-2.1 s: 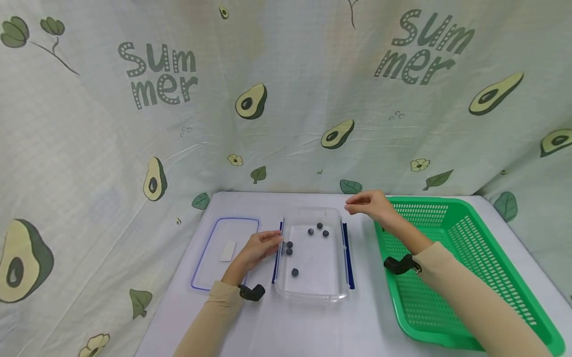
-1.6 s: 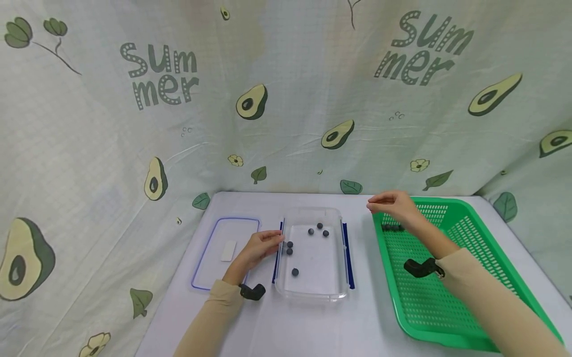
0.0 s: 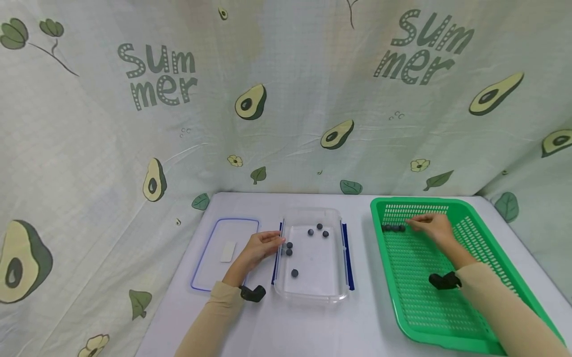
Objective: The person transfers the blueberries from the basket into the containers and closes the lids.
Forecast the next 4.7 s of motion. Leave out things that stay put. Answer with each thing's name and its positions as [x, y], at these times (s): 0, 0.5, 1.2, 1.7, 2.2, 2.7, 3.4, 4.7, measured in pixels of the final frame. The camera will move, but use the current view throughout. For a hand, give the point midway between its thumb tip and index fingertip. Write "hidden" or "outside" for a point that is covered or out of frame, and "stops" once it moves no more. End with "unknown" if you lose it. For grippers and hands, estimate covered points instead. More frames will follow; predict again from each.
blueberry: [402, 228] [402, 228] [401, 227] [403, 229] [403, 229] [411, 226] [410, 221] [379, 218]
right hand: [415, 223] [412, 226] [408, 229] [409, 231] [410, 230] [418, 227] [417, 221] [384, 218]

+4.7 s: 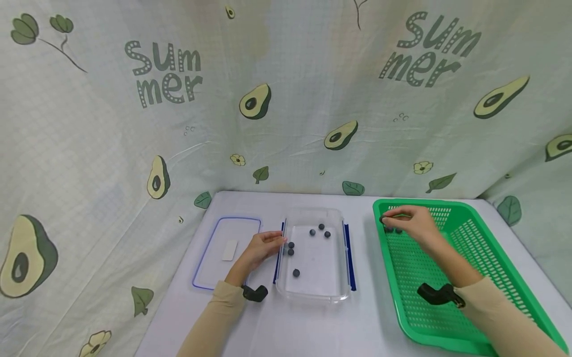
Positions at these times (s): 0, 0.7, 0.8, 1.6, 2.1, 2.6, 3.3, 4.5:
blueberry: [382, 219] [361, 224] [358, 225] [339, 227] [334, 231] [332, 236] [309, 266] [309, 266]
right hand: [388, 219] [367, 224] [364, 224] [344, 226] [338, 232] [335, 238] [333, 240] [362, 220]

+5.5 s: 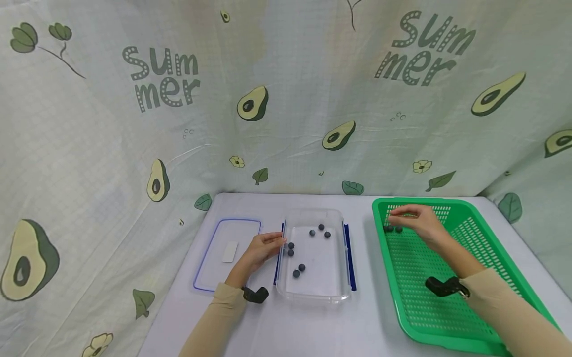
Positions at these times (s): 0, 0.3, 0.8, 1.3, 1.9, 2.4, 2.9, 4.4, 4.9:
right hand: [396, 218] [403, 220] [409, 223] [409, 228] [407, 229] [405, 230] [403, 231] [407, 224] [404, 223]

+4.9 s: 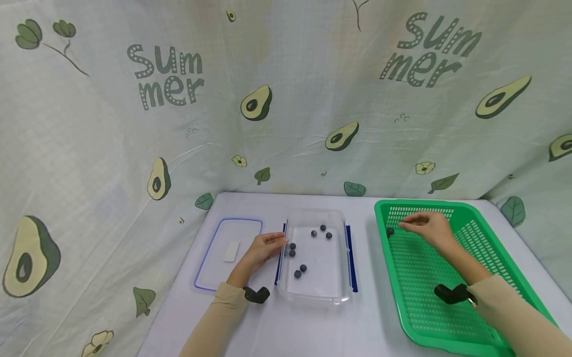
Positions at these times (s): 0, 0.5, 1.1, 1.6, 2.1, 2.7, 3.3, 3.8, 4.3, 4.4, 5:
blueberry: [401, 223] [397, 223] [383, 224] [358, 225] [341, 233] [333, 239] [331, 240] [320, 271] stops
right hand: [407, 225] [403, 225] [388, 224] [364, 227] [346, 235] [337, 242] [335, 242] [335, 239] [348, 226] [353, 223] [380, 212]

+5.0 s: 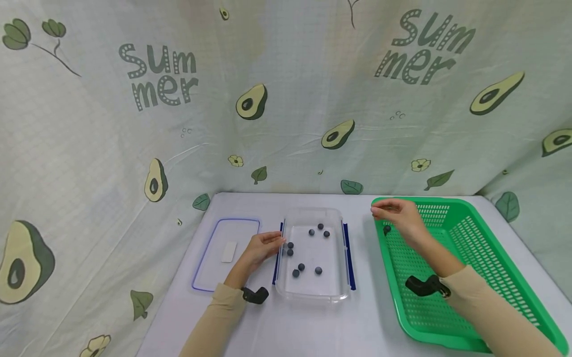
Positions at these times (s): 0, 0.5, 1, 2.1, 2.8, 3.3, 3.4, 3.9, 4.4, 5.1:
blueberry: [388, 228] [388, 228] [388, 228] [386, 227] [387, 228] [392, 226] [393, 225] [397, 219] [395, 212] [378, 211]
right hand: [377, 210] [396, 215] [400, 222] [394, 227] [394, 229] [398, 226] [399, 226] [402, 219] [400, 211] [384, 211]

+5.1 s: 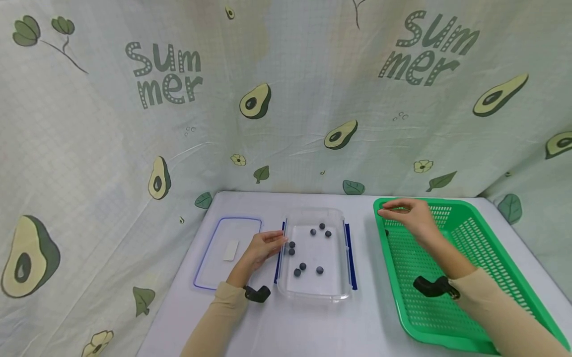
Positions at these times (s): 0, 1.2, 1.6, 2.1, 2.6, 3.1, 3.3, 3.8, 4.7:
blueberry: [381, 211] [344, 217] [336, 221] [331, 227] [330, 234] [315, 248] stops
right hand: [386, 211] [348, 217] [341, 221] [334, 228] [333, 236] [340, 227] [347, 221] [373, 207] [396, 221]

